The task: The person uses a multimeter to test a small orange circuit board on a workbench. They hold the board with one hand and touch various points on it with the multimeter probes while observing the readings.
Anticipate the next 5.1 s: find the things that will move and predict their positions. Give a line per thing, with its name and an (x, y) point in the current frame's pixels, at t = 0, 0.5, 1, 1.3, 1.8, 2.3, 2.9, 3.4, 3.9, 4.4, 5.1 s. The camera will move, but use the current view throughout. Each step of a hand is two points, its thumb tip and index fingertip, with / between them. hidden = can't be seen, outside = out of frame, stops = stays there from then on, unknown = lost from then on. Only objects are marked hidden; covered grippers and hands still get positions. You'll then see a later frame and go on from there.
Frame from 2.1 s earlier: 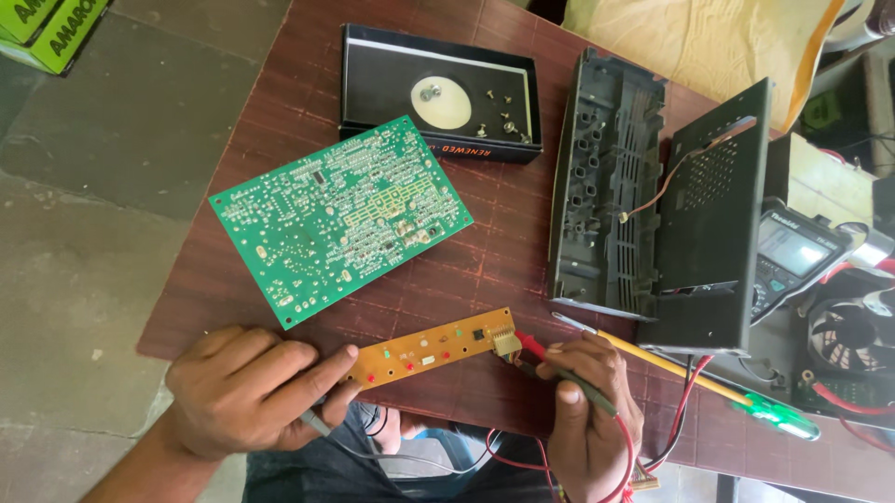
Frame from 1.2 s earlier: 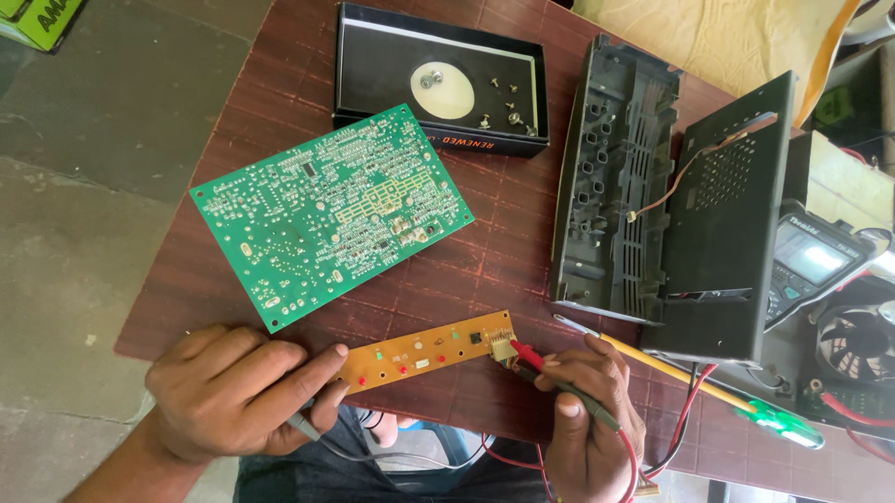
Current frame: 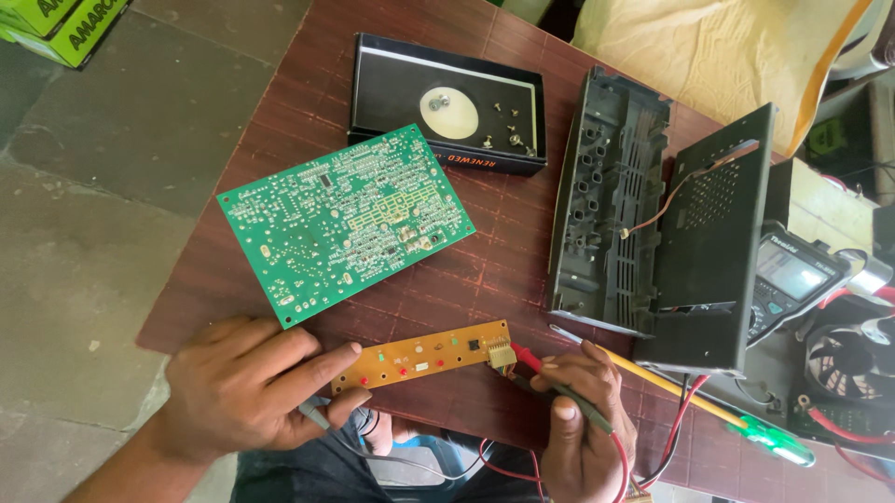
red multimeter probe: (557, 384) (563, 383) (567, 384) (557, 384) (550, 383) (544, 379) (552, 370) (564, 383) (569, 395) (577, 409) (569, 403)
black multimeter probe: (310, 412) (311, 411) (311, 411) (311, 410) (312, 409) (313, 405) (315, 405) (312, 409) (298, 414) (287, 417) (214, 458)
left hand: (365, 395)/(351, 344) (366, 395)/(350, 345) (367, 396)/(350, 343) (364, 391)/(349, 345) (362, 387)/(347, 347) (362, 388)/(347, 345) (362, 381)/(348, 344) (357, 373)/(339, 343) (328, 351)/(325, 334) (316, 349)/(317, 335) (217, 423)/(273, 342)
right hand: (558, 393)/(555, 366) (568, 391)/(560, 368) (572, 390)/(564, 369) (560, 393)/(552, 368) (548, 393)/(543, 366) (543, 386)/(538, 361) (554, 384)/(549, 351) (571, 394)/(562, 364) (580, 413)/(579, 378) (589, 434)/(581, 393) (584, 430)/(579, 395)

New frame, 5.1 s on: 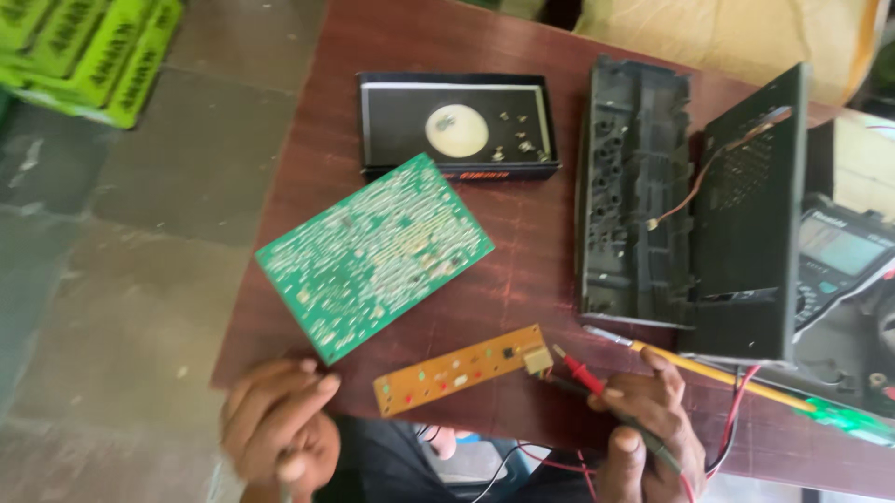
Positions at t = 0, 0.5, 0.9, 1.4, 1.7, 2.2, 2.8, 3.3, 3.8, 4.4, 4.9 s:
red multimeter probe: (613, 402) (625, 440) (587, 438) (578, 463) (528, 441) (606, 431) (684, 490) (808, 459) (730, 470) (749, 420) (748, 422)
black multimeter probe: (287, 482) (293, 443) (295, 443) (294, 451) (306, 426) (298, 443) (283, 464) outside outside hidden hidden
multicolored wire harness with connectors: (571, 387) (571, 387) (571, 387) (571, 387) (571, 387) (571, 387) (571, 387) (571, 387) (631, 398) (636, 376) (630, 376)
left hand: (285, 451)/(324, 371) (274, 464)/(327, 362) (282, 491)/(334, 371) (306, 458)/(327, 395) (325, 434)/(330, 396) (296, 477)/(332, 388) (265, 454)/(321, 399) outside outside (631, 481)/(646, 418) (634, 474)/(642, 407)
right hand: (630, 430)/(623, 393) (640, 456)/(632, 422) (575, 450)/(592, 438) (597, 461)/(600, 442) (540, 456)/(541, 440) (605, 445)/(620, 419) (662, 484)/(694, 477) (760, 470)/(789, 442) (666, 454)/(715, 444) (696, 434)/(713, 400) (703, 438)/(725, 414)

